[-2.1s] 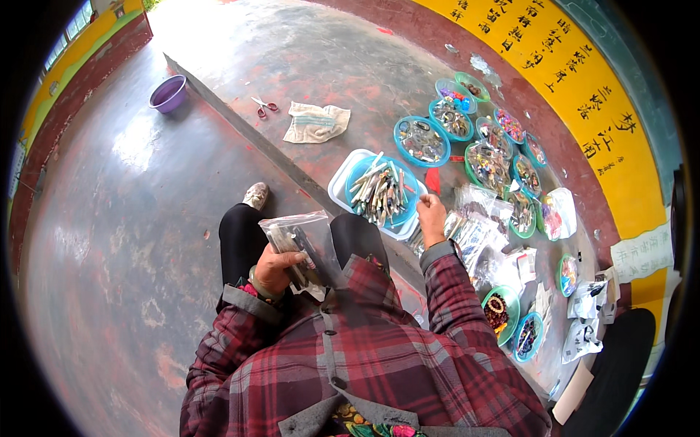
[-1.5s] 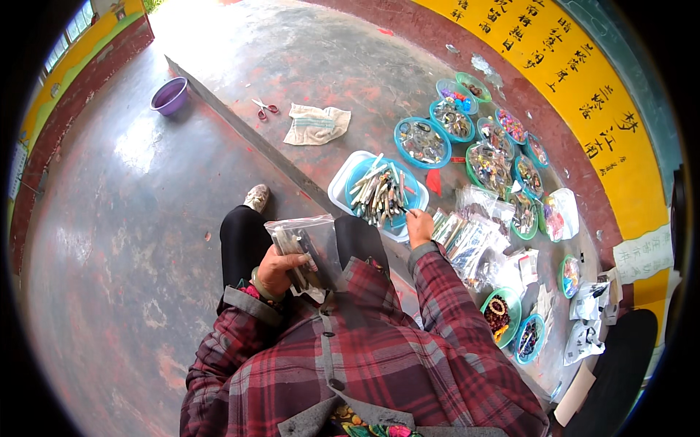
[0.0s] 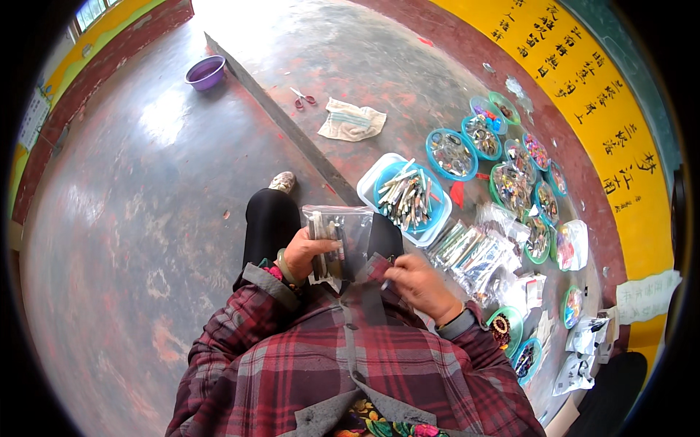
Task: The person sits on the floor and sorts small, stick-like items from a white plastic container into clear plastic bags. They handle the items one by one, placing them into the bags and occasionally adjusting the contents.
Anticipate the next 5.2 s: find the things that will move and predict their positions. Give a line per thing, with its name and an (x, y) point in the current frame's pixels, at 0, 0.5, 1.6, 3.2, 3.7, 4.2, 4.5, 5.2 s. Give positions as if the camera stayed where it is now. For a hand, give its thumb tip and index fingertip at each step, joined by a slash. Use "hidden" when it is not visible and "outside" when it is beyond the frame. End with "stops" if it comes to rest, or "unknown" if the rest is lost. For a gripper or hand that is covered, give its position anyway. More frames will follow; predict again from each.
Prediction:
clear zip bag of pens: (339, 241) (351, 252) (339, 244) (335, 248) (338, 244) (340, 245) (340, 247) (336, 242)
blue pen: (387, 282) (422, 206) hidden hidden hidden hidden hidden hidden
black pen: hidden hidden hidden hidden (423, 214) (436, 223) (447, 228) (439, 227)
left hand: (338, 244)/(345, 232) (346, 262)/(353, 242) (340, 249)/(344, 232) (331, 261)/(345, 233) (335, 255)/(345, 240) (336, 258)/(346, 236) (338, 257)/(347, 234) (334, 248)/(343, 228)
right hand: (398, 278)/(390, 270) (433, 207)/(464, 170) (362, 230)/(353, 216) (382, 222)/(379, 224) (425, 217)/(429, 214) (448, 231)/(443, 229) (469, 244)/(466, 240) (393, 297)/(394, 291)

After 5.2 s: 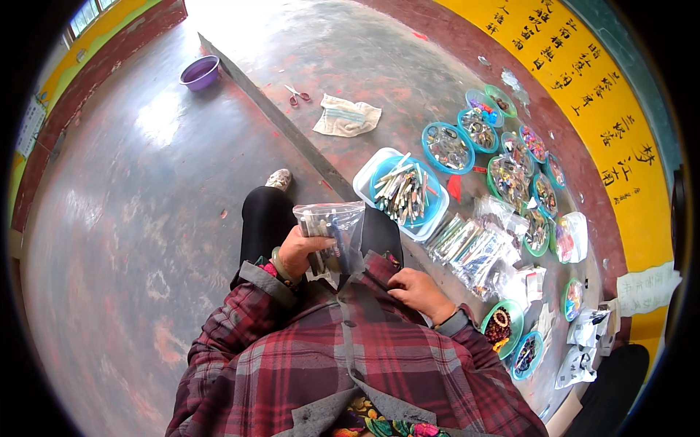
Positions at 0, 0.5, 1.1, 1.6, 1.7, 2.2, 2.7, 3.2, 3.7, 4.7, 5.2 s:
clear zip bag of pens: (332, 237) (341, 246) (347, 250) (343, 245) (340, 244) (336, 238) (340, 250) (341, 248) (342, 249) (337, 243) (344, 249)
black pen: (437, 220) (428, 219) (401, 192) (367, 208) (361, 214) hidden hidden hidden hidden hidden hidden
white pen: hidden hidden hidden hidden hidden hidden hidden hidden (424, 200) (375, 276) (424, 225)
left hand: (331, 244)/(339, 223) (338, 255)/(348, 227) (343, 263)/(355, 235) (341, 253)/(348, 229) (339, 251)/(347, 226) (337, 245)/(346, 215) (333, 264)/(347, 236) (337, 259)/(351, 233) (337, 261)/(350, 236) (336, 248)/(344, 222) (341, 257)/(351, 232)
right hand: (392, 292)/(392, 286) (425, 233)/(444, 192) (395, 199)/(427, 155) (368, 217)/(375, 187) (364, 220)/(367, 198) (362, 221)/(364, 211) (366, 247)/(369, 241) (423, 205)/(428, 197) (430, 203)/(432, 205) (385, 284)/(388, 279) (420, 229)/(438, 194)

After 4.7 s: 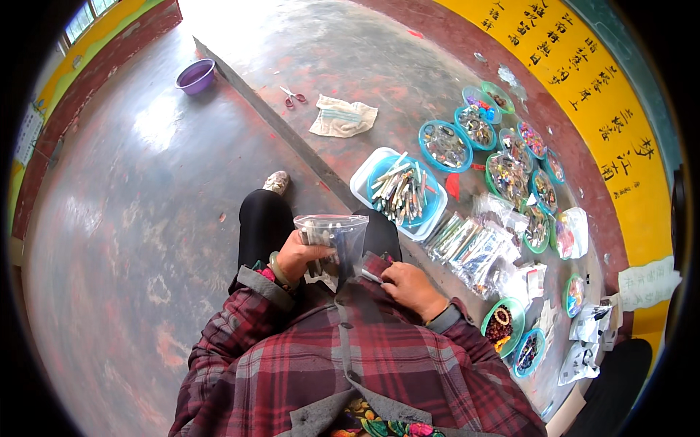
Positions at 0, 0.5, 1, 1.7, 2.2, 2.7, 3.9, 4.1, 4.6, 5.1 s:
white pen: (373, 277) (420, 226) (383, 215) hidden hidden hidden hidden hidden hidden hidden
gray pen with white clip: hidden hidden hidden hidden hidden (423, 189) (416, 234) (424, 221) (396, 208) (386, 211)
left hand: (332, 251)/(340, 224) (338, 259)/(347, 234) (341, 261)/(352, 236) (332, 253)/(340, 227) (322, 250)/(334, 223) (327, 252)/(335, 226) (334, 253)/(341, 230) (334, 259)/(343, 236) (338, 263)/(350, 239) (341, 261)/(349, 237)
right hand: (384, 285)/(386, 280) (417, 230)/(434, 194) (382, 219)/(402, 179) (356, 239)/(350, 227) (435, 202)/(433, 201) (418, 201)/(424, 202) (434, 214)/(424, 212) (441, 202)/(440, 187) (422, 193)/(423, 165) (398, 199)/(397, 170)

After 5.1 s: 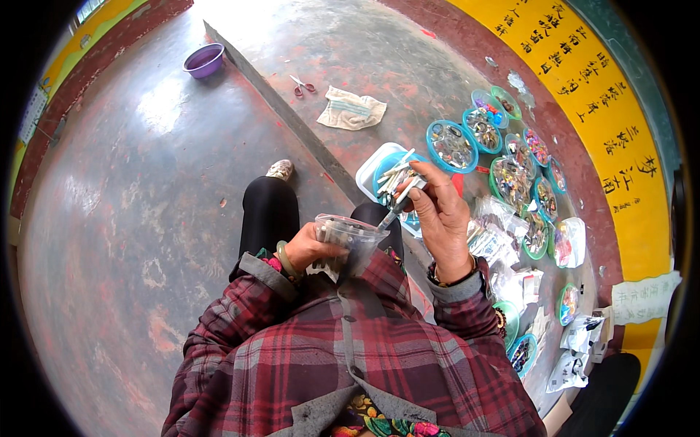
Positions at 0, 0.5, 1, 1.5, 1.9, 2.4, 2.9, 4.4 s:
clear zip bag of pens: (349, 246) (350, 246) (349, 246) (348, 244) (346, 241) (338, 234) (343, 235) (337, 231)
gray pen with white clip: (398, 204) (393, 210) (387, 211) (383, 215) (373, 219) hidden hidden hidden
left hand: (346, 253)/(355, 229) (345, 254)/(355, 231) (343, 255)/(356, 231) (340, 252)/(351, 233) (341, 248)/(349, 233) (338, 239)/(350, 213) (339, 247)/(352, 218) (332, 241)/(344, 209)
right hand: (410, 193)/(412, 164) (402, 193)/(403, 169) (394, 197)/(394, 174) (388, 200)/(396, 182) (373, 213)/(375, 207) (376, 218)/(376, 208) (379, 218)/(378, 217) (411, 223)/(419, 227)

